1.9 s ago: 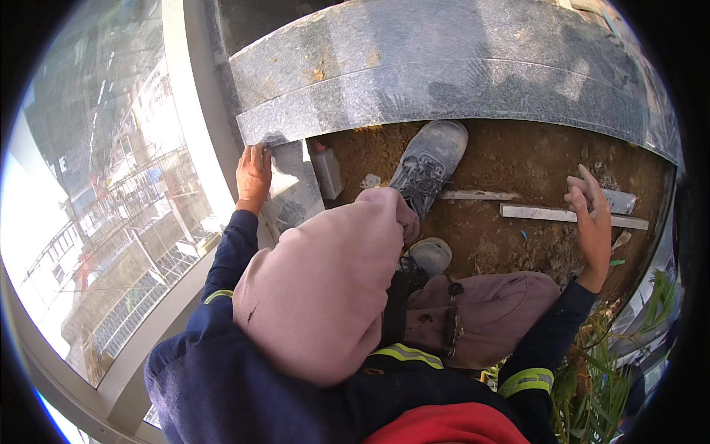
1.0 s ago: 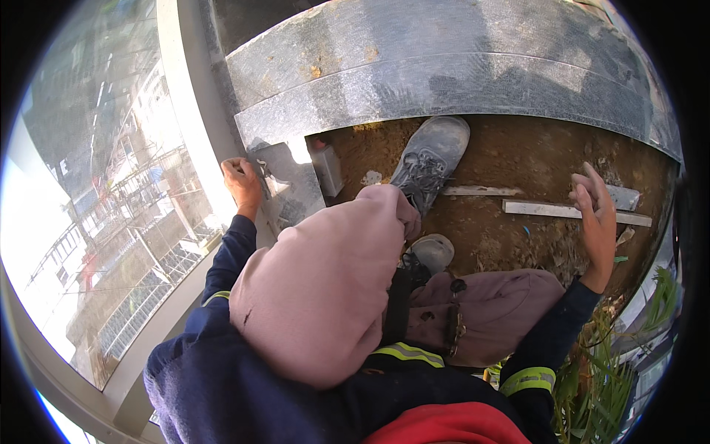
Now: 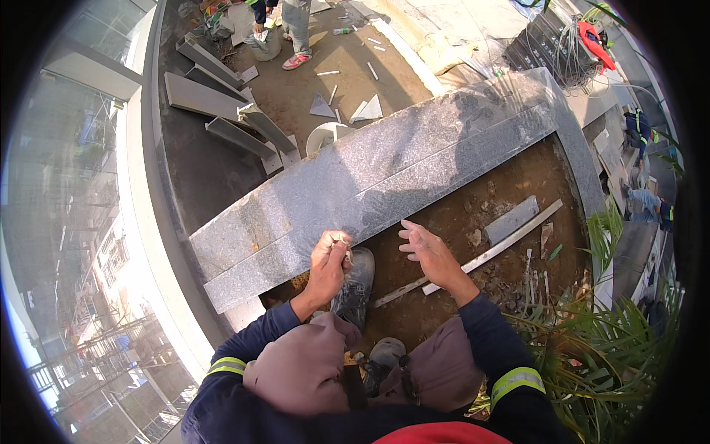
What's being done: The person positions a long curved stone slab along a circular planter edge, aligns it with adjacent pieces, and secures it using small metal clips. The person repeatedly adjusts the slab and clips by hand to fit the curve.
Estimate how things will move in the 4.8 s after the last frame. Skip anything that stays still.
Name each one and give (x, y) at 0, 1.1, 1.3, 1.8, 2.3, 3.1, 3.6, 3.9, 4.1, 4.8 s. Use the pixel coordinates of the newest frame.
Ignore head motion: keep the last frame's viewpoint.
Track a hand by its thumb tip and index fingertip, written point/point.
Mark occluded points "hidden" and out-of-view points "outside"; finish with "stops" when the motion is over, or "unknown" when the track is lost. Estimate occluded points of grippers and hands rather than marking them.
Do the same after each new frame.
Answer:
small pale stone chip: (345, 251) hidden hidden hidden (438, 246) hidden hidden (476, 201) hidden hidden
left hand: (340, 245)/(346, 246) (430, 253)/(436, 216) (425, 255)/(428, 214) (404, 240)/(407, 232) (397, 240)/(400, 239) (389, 232)/(395, 238) (388, 232)/(390, 241) (385, 234)/(388, 242) (404, 234)/(407, 241) (384, 243)/(395, 242)
right hand: (411, 235)/(404, 223) (434, 246)/(425, 223) (426, 245)/(417, 236) (444, 230)/(440, 241) (427, 242)/(423, 236) (448, 220)/(446, 213) (451, 215)/(452, 203) (477, 205)/(480, 191) unknown

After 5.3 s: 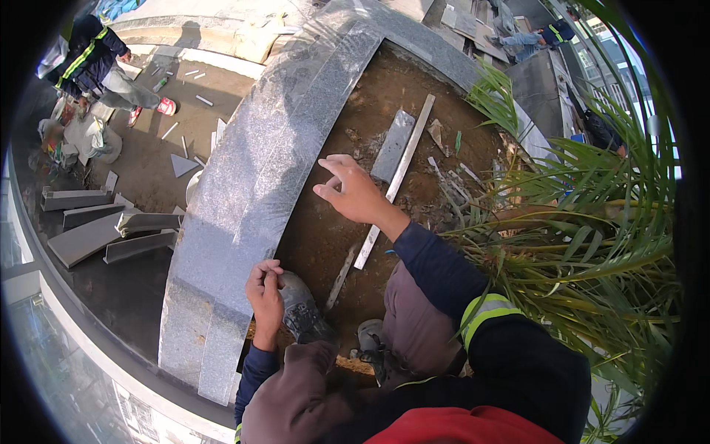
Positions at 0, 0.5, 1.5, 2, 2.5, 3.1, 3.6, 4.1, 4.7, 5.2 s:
long narrow gray granite slab: (277, 189) (277, 189) (277, 189) (277, 189) (277, 189) (277, 189) (277, 189) (310, 124) (316, 102) (314, 101)
left hand: (270, 269)/(277, 263) (267, 273)/(273, 268) (251, 322)/(216, 298) (244, 180)/(232, 164) (257, 129)/(239, 117) (253, 142)/(234, 127) (303, 42)/(286, 36) (312, 37)/(293, 35) unknown
right hand: (318, 189)/(323, 163) (312, 190)/(319, 168) (293, 219)/(300, 195) (309, 151)/(323, 123) (315, 139)/(321, 100) (309, 140)/(313, 101) (331, 92)/(352, 80) (361, 50)/(364, 62) (360, 40)/(376, 44) (333, 40)/(363, 34)

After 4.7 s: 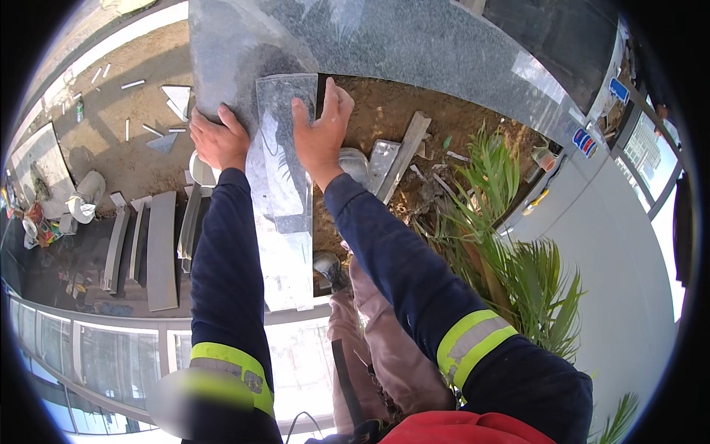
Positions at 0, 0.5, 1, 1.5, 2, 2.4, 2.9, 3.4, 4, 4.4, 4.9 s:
right hand: (295, 102)/(323, 80) (256, 118)/(294, 71) (261, 119)/(300, 75) (259, 122)/(329, 95) (263, 115)/(329, 91) (263, 115)/(329, 92) (262, 121)/(327, 95) (261, 117)/(328, 92) (260, 121)/(329, 91) (355, 171)/(377, 149) (406, 278)/(411, 261)

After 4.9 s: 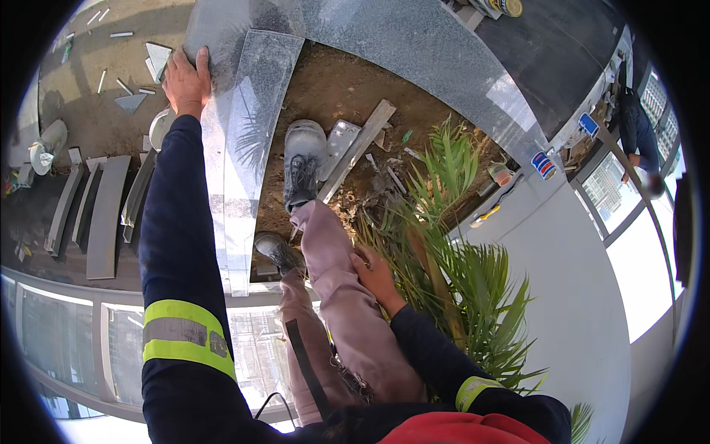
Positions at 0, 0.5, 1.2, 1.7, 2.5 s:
left hand: (204, 49)/(181, 48) (298, 203)/(287, 190) (250, 321)/(244, 315) (296, 350)/(294, 343) (294, 327)/(293, 318)
right hand: (351, 258)/(357, 244) (359, 301)/(360, 289) (358, 284)/(362, 273) (314, 333)/(317, 314) (326, 322)/(329, 306)

